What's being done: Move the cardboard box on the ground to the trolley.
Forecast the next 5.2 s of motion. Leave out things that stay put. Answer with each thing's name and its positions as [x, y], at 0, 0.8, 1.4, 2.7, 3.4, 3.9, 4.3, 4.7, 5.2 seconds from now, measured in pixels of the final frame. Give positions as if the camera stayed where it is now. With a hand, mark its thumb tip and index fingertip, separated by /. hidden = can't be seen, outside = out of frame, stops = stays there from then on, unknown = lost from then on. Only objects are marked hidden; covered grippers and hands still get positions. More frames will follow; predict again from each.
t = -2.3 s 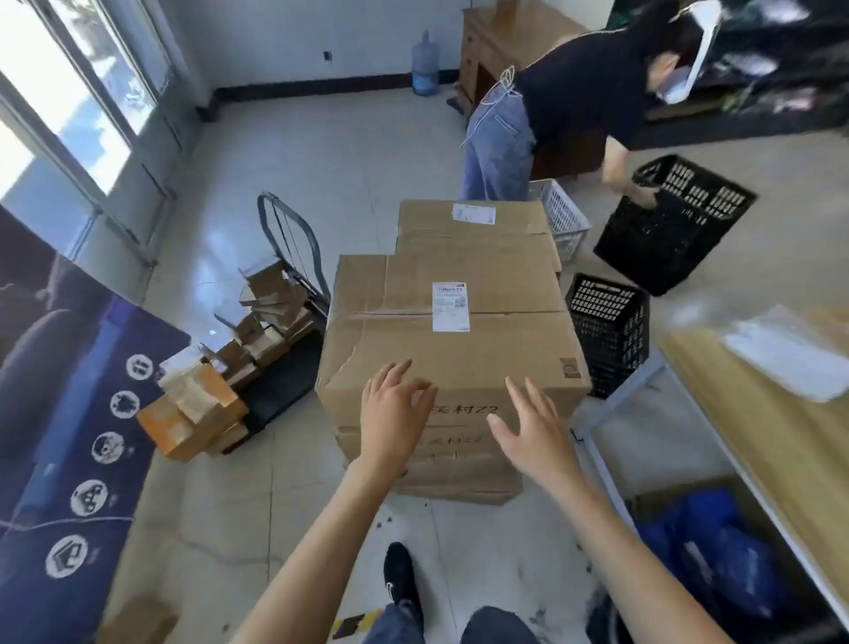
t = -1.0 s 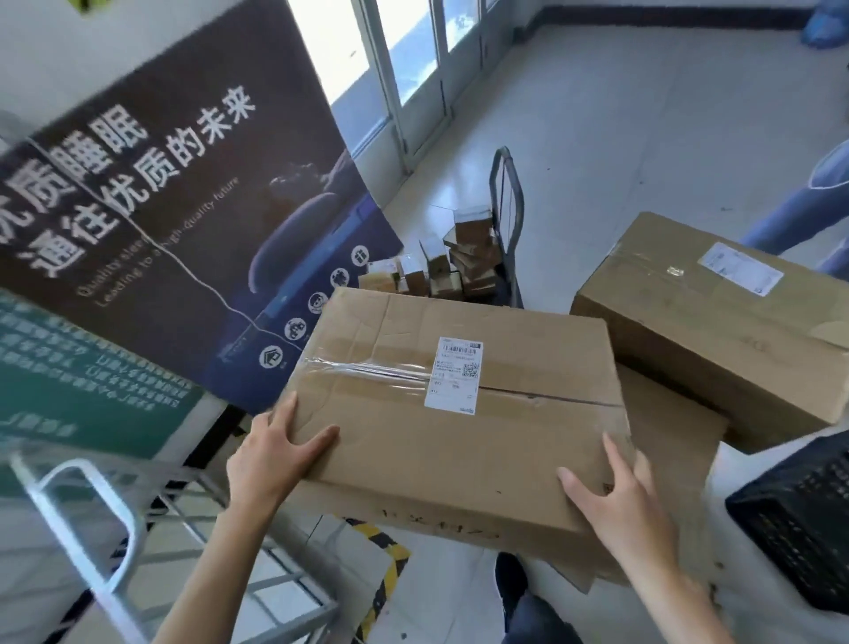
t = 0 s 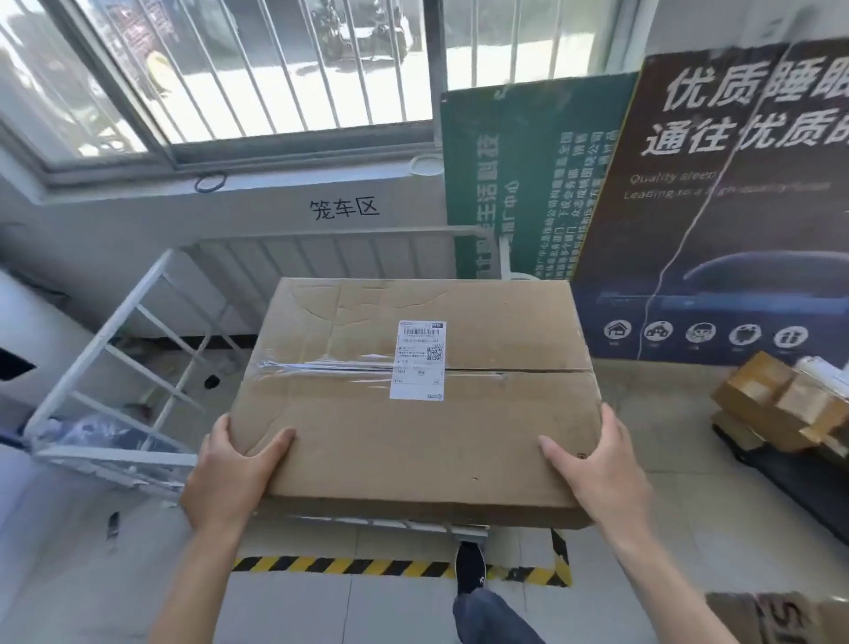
cardboard box with clear tape and white label: [422, 392] [356, 342] [407, 383] [420, 396] [431, 357] [441, 359] stops
left hand: [288, 428]/[227, 415] [278, 350]/[251, 348] [355, 402]/[334, 389] [385, 436]/[396, 413] [396, 390]/[409, 371] [403, 369]/[413, 349] [401, 344]/[416, 321] [485, 414]/[526, 394] outside
right hand: [541, 438]/[604, 405] [412, 356]/[458, 348] [448, 404]/[473, 399] [453, 436]/[458, 410] [462, 396]/[466, 374] [439, 376]/[444, 363] [446, 343]/[455, 328] [512, 466]/[552, 450] outside

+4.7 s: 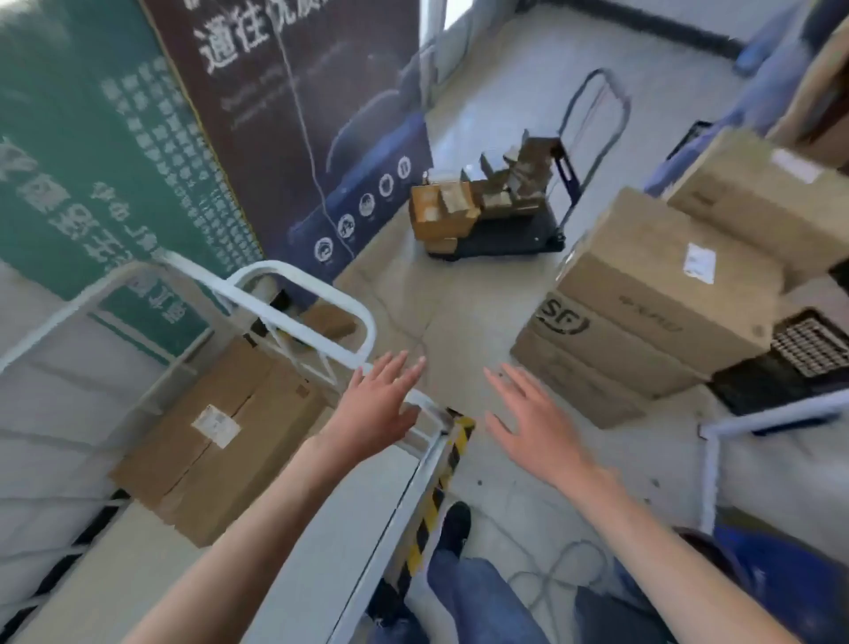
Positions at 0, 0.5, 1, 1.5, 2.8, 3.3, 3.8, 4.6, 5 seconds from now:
cardboard box with red-stamped label: [677, 281] [677, 281] [677, 281] [677, 281] [662, 232] [527, 234] [323, 523] [238, 519] [289, 501]
left hand: [417, 405]/[422, 352] [717, 340]/[739, 291] [766, 288]/[778, 247] [719, 243]/[723, 220] [616, 229]/[580, 225] [496, 311]/[440, 340] outside outside [237, 600]/[222, 619]
right hand: [486, 410]/[487, 365] [796, 362]/[819, 323] outside [773, 261]/[787, 245] [751, 254]/[754, 267] [626, 218]/[618, 216] [444, 389]/[445, 360] [331, 451]/[344, 430] [359, 451]/[370, 435]

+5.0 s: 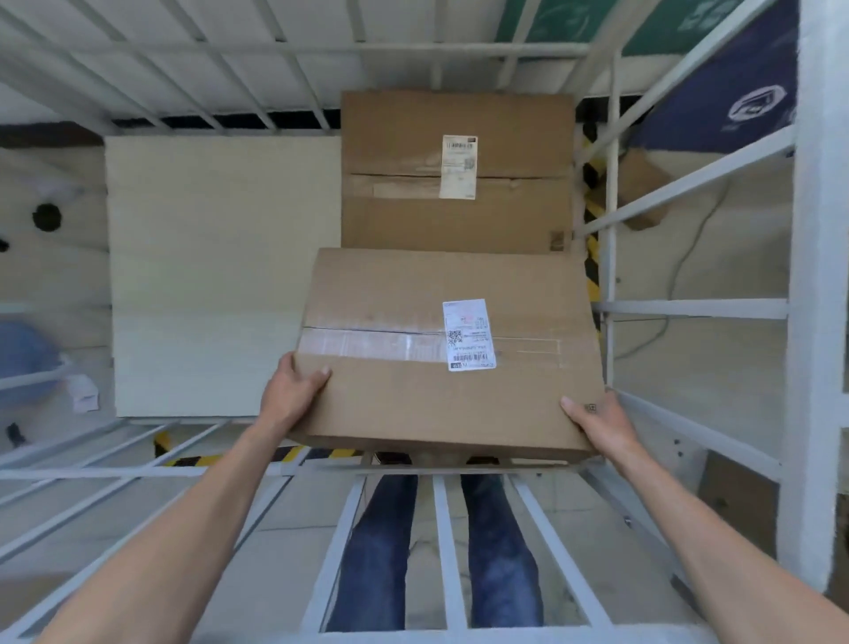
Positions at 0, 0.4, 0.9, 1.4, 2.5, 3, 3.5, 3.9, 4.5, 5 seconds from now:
left hand: [328, 367]/[303, 357] [358, 377]/[333, 360] [368, 378]/[342, 360] [368, 382]/[345, 364] [557, 439]/[557, 369] outside outside outside outside outside
right hand: [561, 405]/[582, 396] [547, 393]/[570, 378] [483, 390]/[497, 355] [494, 389]/[509, 360] [653, 482]/[687, 407] outside outside outside outside outside

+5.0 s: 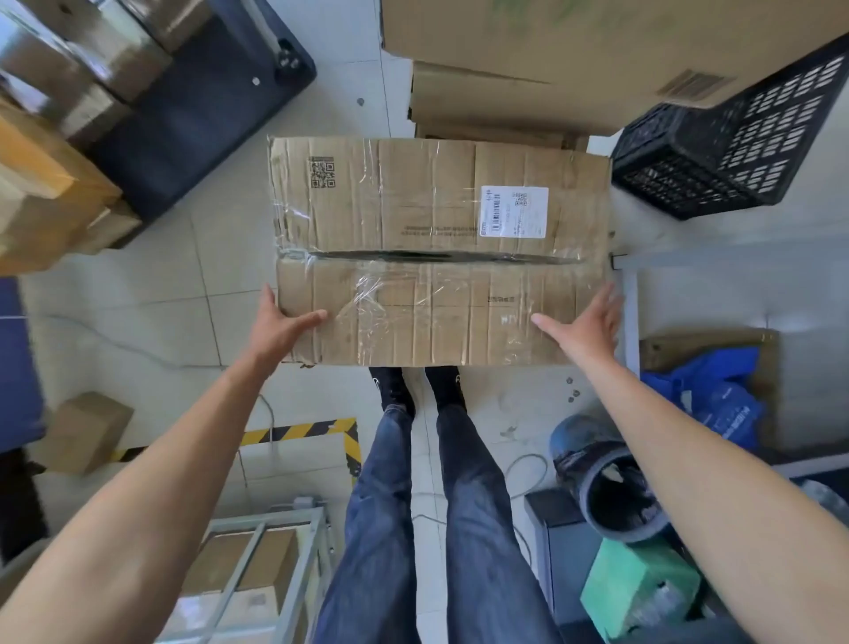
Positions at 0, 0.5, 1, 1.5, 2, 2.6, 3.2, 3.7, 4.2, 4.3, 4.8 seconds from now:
worn, heavily taped SF cardboard box: [443, 252] [429, 293] [40, 474] outside outside outside outside outside outside outside outside
left hand: [329, 318]/[291, 292] [291, 380]/[264, 352] outside outside outside outside outside outside outside outside outside
right hand: [533, 319]/[609, 284] [554, 349]/[621, 313] [248, 522]/[365, 276] unknown

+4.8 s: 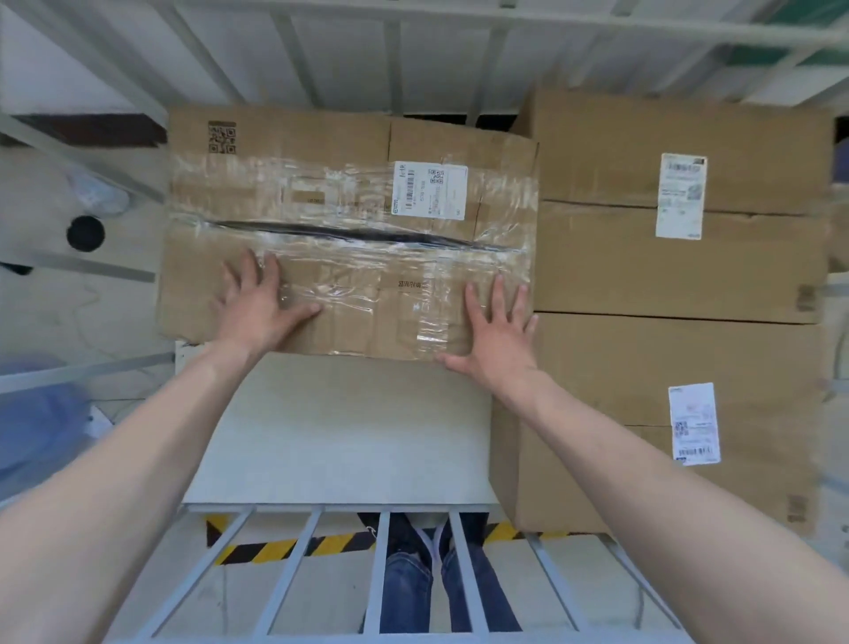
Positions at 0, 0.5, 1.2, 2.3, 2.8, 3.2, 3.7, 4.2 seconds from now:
worn, heavily taped SF cardboard box: [350, 236] [350, 182] [360, 190] stops
left hand: [319, 303]/[267, 253] [335, 268]/[302, 224] outside/[812, 601] unknown
right hand: [436, 355]/[474, 283] [455, 293]/[484, 229] outside unknown

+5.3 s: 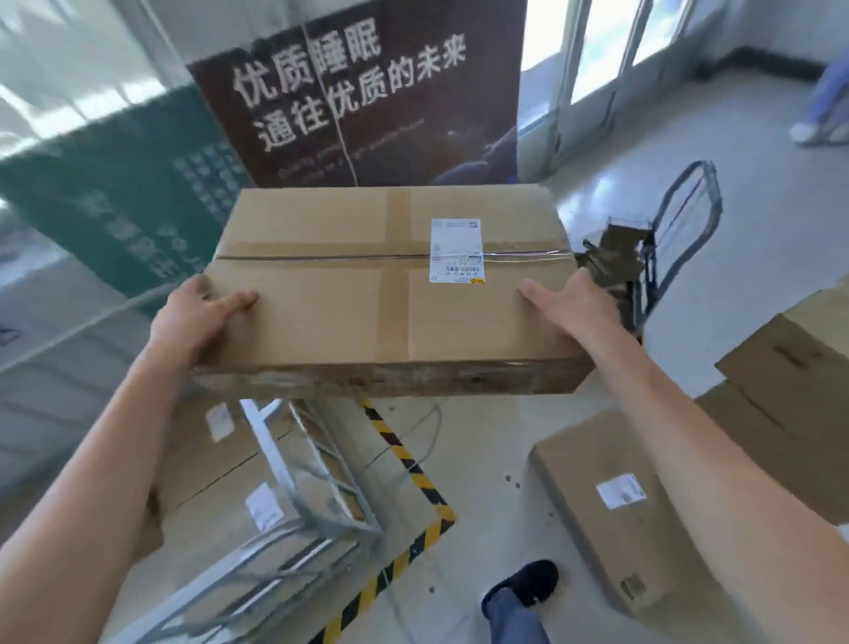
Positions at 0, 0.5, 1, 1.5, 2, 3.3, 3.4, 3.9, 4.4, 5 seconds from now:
cardboard box with brown tape and yellow-marked label: [391, 281] outside outside [170, 516] [231, 487] [203, 467] [216, 467] [209, 431] [219, 416] [220, 413]
left hand: [258, 289]/[231, 290] outside outside [14, 615]/outside [138, 560]/[104, 559] [119, 537]/[77, 532] [130, 537]/[92, 532] [138, 498]/[107, 494] [81, 523]/[53, 533] [100, 533]/[71, 545]
right hand: [525, 277]/[580, 278] [105, 455]/[191, 412] [72, 491]/[136, 456] [187, 482]/[232, 454] [239, 495]/[257, 463] [209, 482]/[228, 448] [220, 481]/[239, 446] [217, 447]/[234, 415] [223, 439]/[232, 413] [226, 439]/[234, 413]

